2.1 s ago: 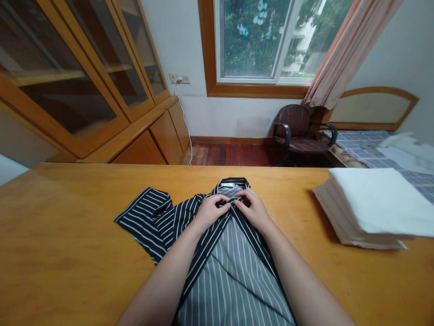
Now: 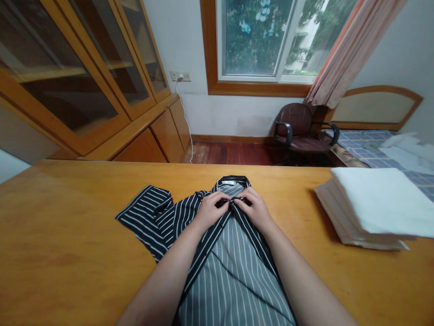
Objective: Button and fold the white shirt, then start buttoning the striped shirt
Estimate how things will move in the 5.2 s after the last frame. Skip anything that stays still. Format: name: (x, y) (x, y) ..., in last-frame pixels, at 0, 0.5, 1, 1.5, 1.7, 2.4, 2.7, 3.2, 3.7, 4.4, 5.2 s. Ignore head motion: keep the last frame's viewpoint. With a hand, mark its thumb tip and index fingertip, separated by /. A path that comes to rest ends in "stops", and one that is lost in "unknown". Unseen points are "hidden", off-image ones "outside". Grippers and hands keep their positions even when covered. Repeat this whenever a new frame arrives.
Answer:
left hand: (228, 202)/(232, 202) (227, 203)/(232, 201) (232, 204)/(231, 201) (229, 203)/(230, 201) (229, 203)/(229, 201) (228, 202)/(229, 199) (227, 203)/(228, 198) (228, 203)/(228, 198) (228, 202)/(228, 197) (228, 201)/(227, 197) (221, 193)/(222, 213)
right hand: (235, 200)/(236, 201) (234, 201)/(235, 200) (234, 200)/(234, 200) (234, 201)/(234, 201) (235, 201)/(234, 194) (239, 199)/(242, 199) (232, 206)/(236, 209) (232, 205)/(235, 206) (233, 205)/(234, 204) (233, 205)/(233, 203) (245, 197)/(236, 188)

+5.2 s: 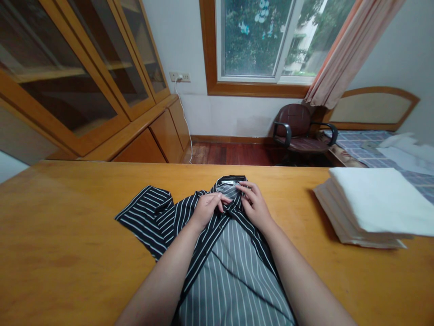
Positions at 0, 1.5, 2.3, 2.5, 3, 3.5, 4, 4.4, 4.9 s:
black and white striped shirt: (228, 251) (224, 262) (218, 269) (219, 264) stops
left hand: (221, 193)/(222, 213) (192, 187)/(195, 183) (188, 196)/(187, 192) (186, 193)/(187, 190) (186, 191)/(186, 188) (185, 191)/(185, 188) (179, 190)/(184, 187) (209, 229)/(214, 226) (205, 230)/(207, 227)
right hand: (245, 197)/(236, 188) (263, 204)/(261, 202) (242, 220)/(243, 222) (262, 198)/(265, 200) (307, 175)/(303, 178) (289, 184)/(284, 175) (230, 233)/(232, 229) (234, 234)/(235, 231) (233, 234)/(231, 227)

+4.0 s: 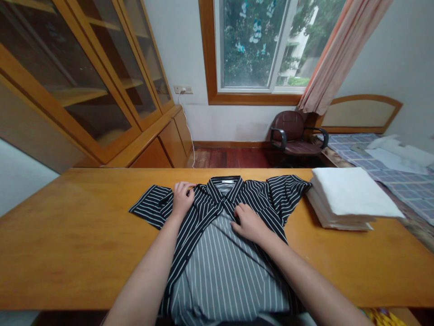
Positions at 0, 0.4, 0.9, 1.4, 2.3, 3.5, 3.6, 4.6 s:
left hand: (191, 189)/(195, 187) (218, 218)/(221, 216) (214, 220)/(216, 218) (218, 216)/(219, 219) (228, 220)/(229, 224) (222, 211)/(223, 213) (223, 209)/(223, 211) (232, 222)/(233, 219)
right hand: (234, 222)/(236, 219) (238, 223)/(238, 220) (237, 223)/(235, 218) (236, 221)/(237, 220) (241, 218)/(240, 221) (243, 211)/(240, 215) (243, 209)/(241, 212) (239, 214)/(236, 218)

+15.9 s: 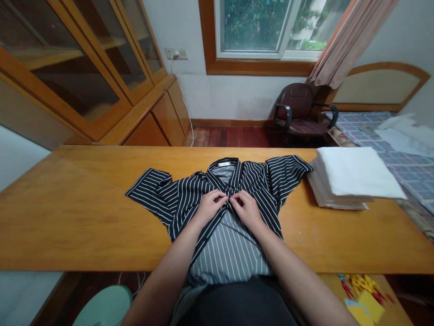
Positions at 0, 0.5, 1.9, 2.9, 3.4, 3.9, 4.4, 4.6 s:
left hand: (227, 198)/(227, 199) (227, 197)/(227, 199) (228, 197)/(227, 198) (227, 198)/(229, 196) (228, 199)/(228, 198) (223, 194)/(226, 194) (212, 189)/(217, 187) (211, 187)/(216, 182)
right hand: (232, 199)/(231, 202) (232, 198)/(232, 202) (232, 198)/(230, 201) (230, 200)/(229, 200) (229, 202)/(229, 201) (232, 201)/(229, 199) (261, 184)/(258, 181) (259, 189)/(258, 180)

